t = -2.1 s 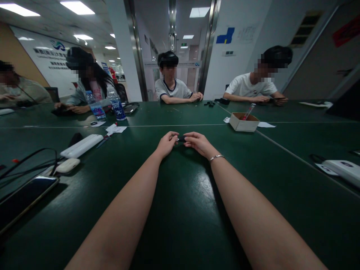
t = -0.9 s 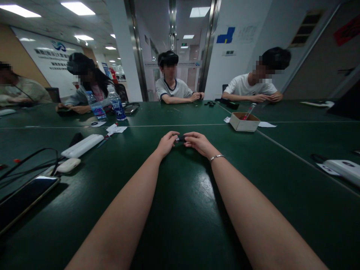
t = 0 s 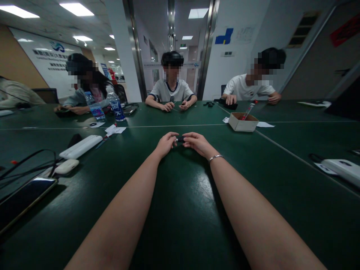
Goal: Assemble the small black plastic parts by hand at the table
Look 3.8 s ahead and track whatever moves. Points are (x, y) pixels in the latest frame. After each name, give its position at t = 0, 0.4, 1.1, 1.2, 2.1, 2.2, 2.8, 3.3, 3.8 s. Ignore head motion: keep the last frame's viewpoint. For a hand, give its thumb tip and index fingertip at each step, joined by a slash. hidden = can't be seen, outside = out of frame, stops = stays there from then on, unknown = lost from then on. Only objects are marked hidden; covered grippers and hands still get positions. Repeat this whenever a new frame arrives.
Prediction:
right hand: (183, 140)/(183, 136) (183, 140)/(183, 136) (182, 140)/(183, 136) (182, 140)/(183, 136) (182, 139)/(183, 136) (182, 140)/(183, 136) (183, 139)/(183, 136) (183, 140)/(183, 136) (179, 149)/(180, 143)

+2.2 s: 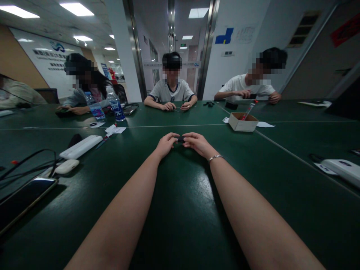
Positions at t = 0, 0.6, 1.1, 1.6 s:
right hand: (182, 140)/(183, 136) (183, 139)/(183, 136) (183, 140)/(183, 136) (179, 149)/(180, 143)

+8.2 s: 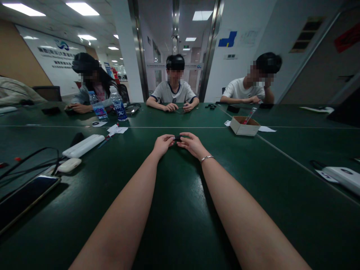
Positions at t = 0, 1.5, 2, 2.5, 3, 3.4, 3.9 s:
left hand: (174, 138)/(175, 136) (174, 136)/(175, 142) (173, 134)/(174, 144) (170, 133)/(173, 145) (172, 134)/(173, 143) (176, 135)/(175, 138) (176, 138)/(173, 133)

